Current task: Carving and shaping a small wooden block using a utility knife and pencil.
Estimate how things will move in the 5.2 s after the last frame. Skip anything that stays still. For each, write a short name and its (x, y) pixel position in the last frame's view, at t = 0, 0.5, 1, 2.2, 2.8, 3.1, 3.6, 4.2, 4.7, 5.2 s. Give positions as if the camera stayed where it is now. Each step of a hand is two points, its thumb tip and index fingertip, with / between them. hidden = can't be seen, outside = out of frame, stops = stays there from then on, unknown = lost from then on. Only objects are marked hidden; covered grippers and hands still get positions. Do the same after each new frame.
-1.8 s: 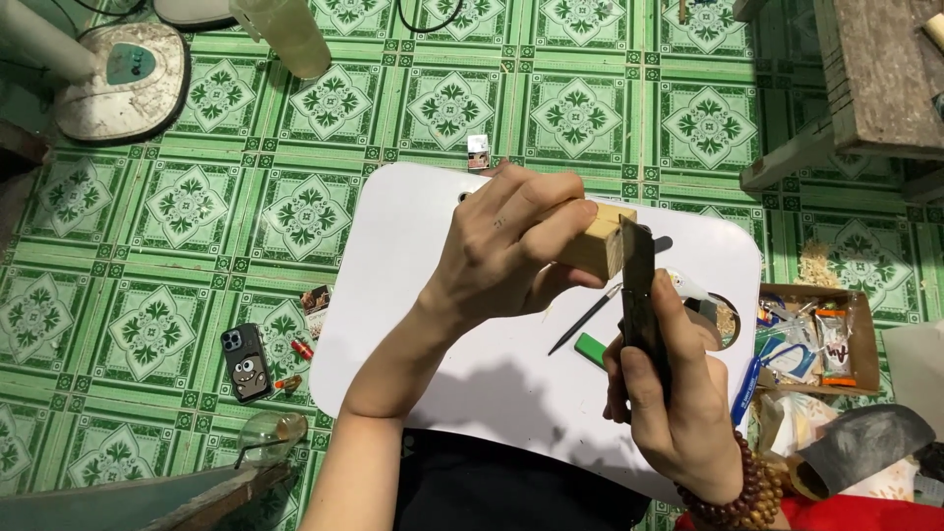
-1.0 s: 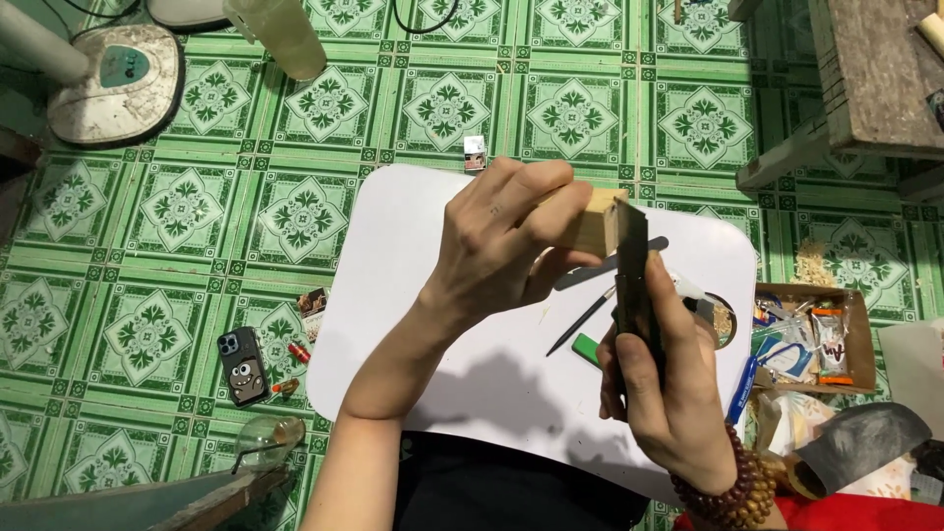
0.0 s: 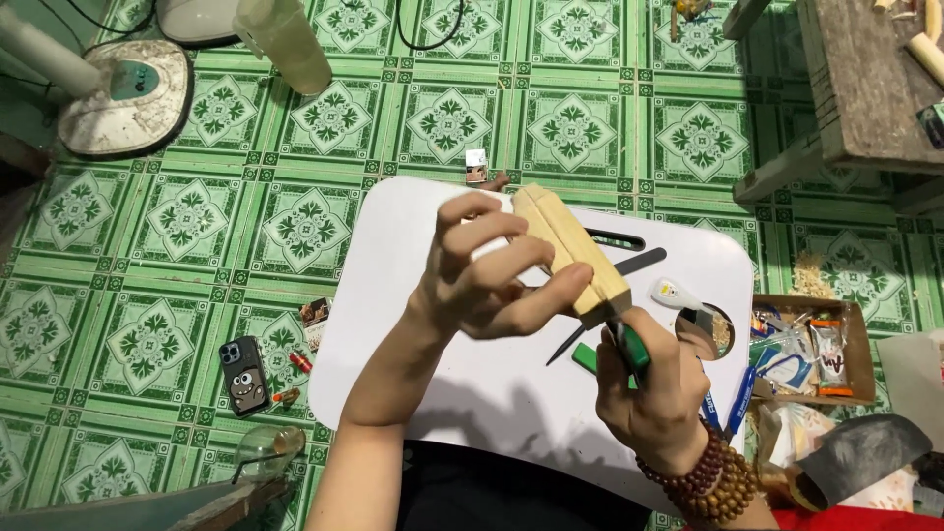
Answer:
small wooden block: (571, 251) (594, 231) (588, 219) (581, 238) (591, 249) (594, 251) (595, 239) (596, 225) (596, 215) (604, 226)
green utility knife: (628, 344) (628, 342) (634, 325) (629, 331) (631, 330) (632, 328) (640, 330) (641, 324) (637, 317) (644, 320)
left hand: (565, 267)/(579, 272) (590, 291)/(589, 284) (599, 265)/(599, 254) (585, 275)/(564, 238) (598, 281)/(565, 236) (599, 282)/(564, 236) (592, 275)/(589, 246) (585, 257)/(598, 248) (582, 255)/(593, 234) (606, 267)/(602, 238)
right hand: (610, 343)/(628, 314) (606, 331)/(624, 301) (612, 341)/(608, 326) (618, 349)/(605, 307) (617, 347)/(610, 303) (623, 345)/(614, 302) (630, 350)/(629, 299) (626, 339)/(635, 302) (624, 325)/(639, 282) (628, 337)/(657, 282)

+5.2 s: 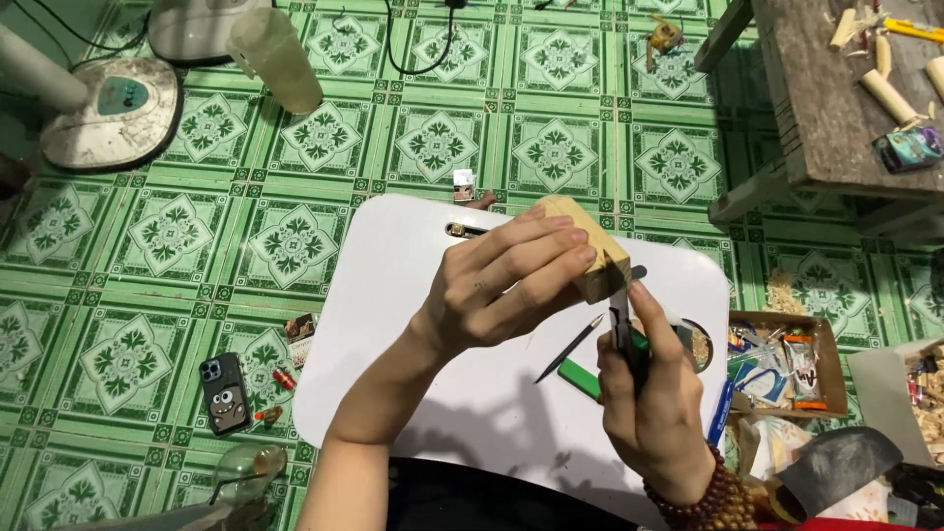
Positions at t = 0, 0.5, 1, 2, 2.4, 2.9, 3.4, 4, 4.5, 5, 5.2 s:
small wooden block: (590, 243) (599, 251) (598, 252) (600, 253) (601, 253) (601, 265) (595, 254) (595, 249) (595, 249) (587, 223) (587, 221)
green utility knife: (628, 333) (631, 335) (631, 325) (633, 323) (637, 331) (640, 344) (635, 333) (631, 324) (629, 318) (634, 313) (631, 306)
left hand: (593, 282)/(588, 254) (596, 284)/(593, 256) (593, 285)/(590, 255) (589, 282)/(594, 256) (590, 282)/(596, 256) (595, 300)/(595, 272) (594, 288)/(589, 262) (591, 282)/(590, 248) (589, 281)/(587, 249) (581, 240)/(593, 224) (588, 243)/(596, 223)
right hand: (613, 350)/(640, 297) (619, 359)/(663, 305) (617, 350)/(659, 312) (621, 350)/(658, 302) (628, 358)/(654, 288) (632, 375)/(665, 302) (623, 359)/(655, 311) (624, 354)/(654, 301) (621, 344)/(653, 301) (627, 314)/(631, 270) (630, 315)/(638, 271)

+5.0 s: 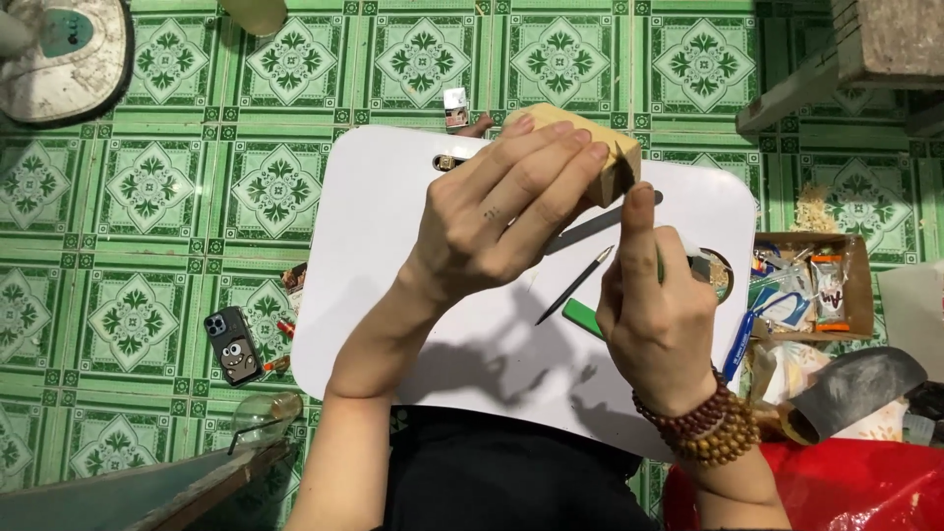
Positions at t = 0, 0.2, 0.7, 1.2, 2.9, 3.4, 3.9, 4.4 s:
small wooden block: (593, 148) (592, 145) (606, 170) (616, 192) (476, 293) stops
green utility knife: (649, 254) (646, 246) (732, 241) (727, 246) hidden hidden (657, 387) (541, 389)
left hand: (583, 173)/(598, 151) (591, 177)/(602, 150) (626, 230)/(639, 235) (595, 231)/(601, 170) unknown
right hand: (641, 253)/(647, 205) (645, 254)/(656, 205) (705, 261)/(690, 185) (674, 263)/(670, 217) unknown

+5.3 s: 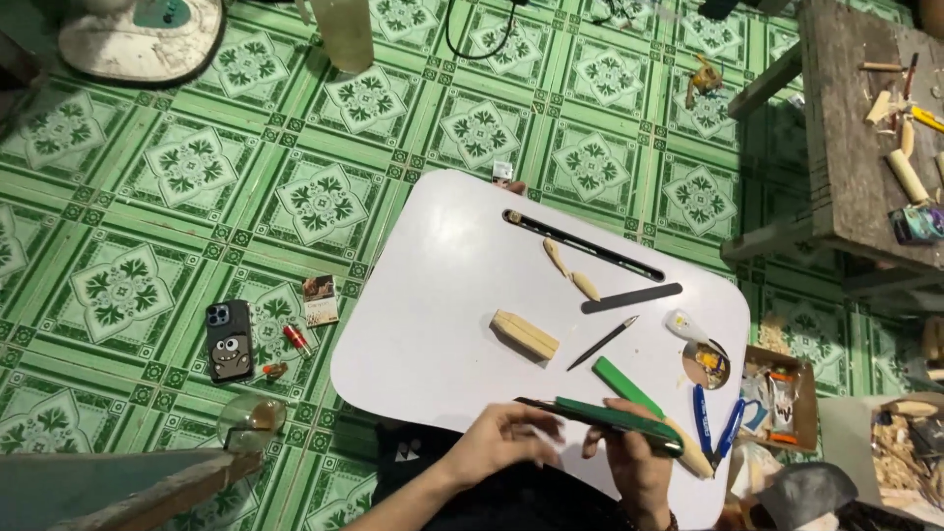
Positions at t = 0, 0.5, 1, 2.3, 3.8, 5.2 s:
green utility knife: (612, 420) (628, 378) (637, 368) (575, 344) (572, 329) (555, 343)
right hand: (623, 426)/(605, 402) (653, 380)/(627, 361) (660, 377)/(637, 352) (575, 348)/(569, 326) (553, 326)/(541, 309) (536, 334)/(536, 322)

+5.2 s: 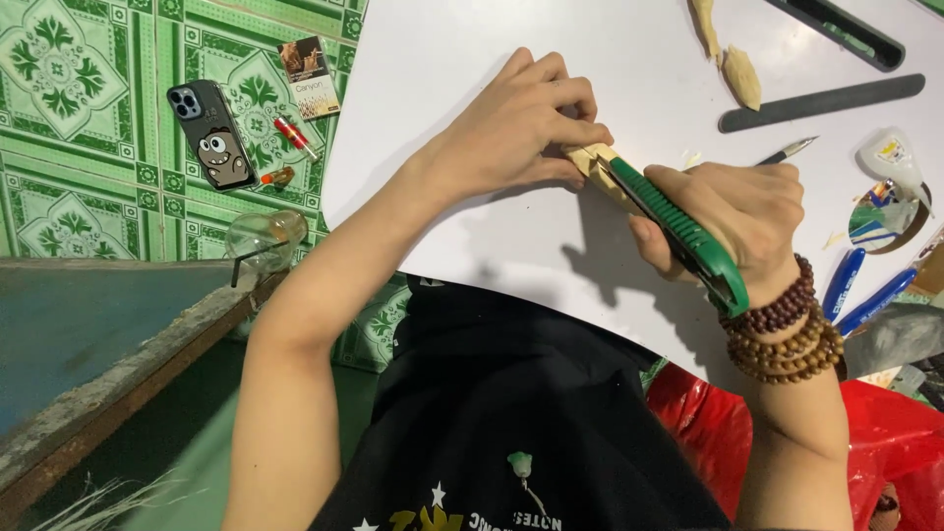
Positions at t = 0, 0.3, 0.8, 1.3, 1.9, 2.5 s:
green utility knife: (671, 229) (674, 241) (685, 249) (681, 253) (684, 260) (704, 268)
right hand: (641, 213)/(642, 180) (614, 197)/(610, 167) (639, 202)/(628, 180) (640, 208)/(633, 187) (650, 220)/(638, 197) (666, 226)/(652, 205)

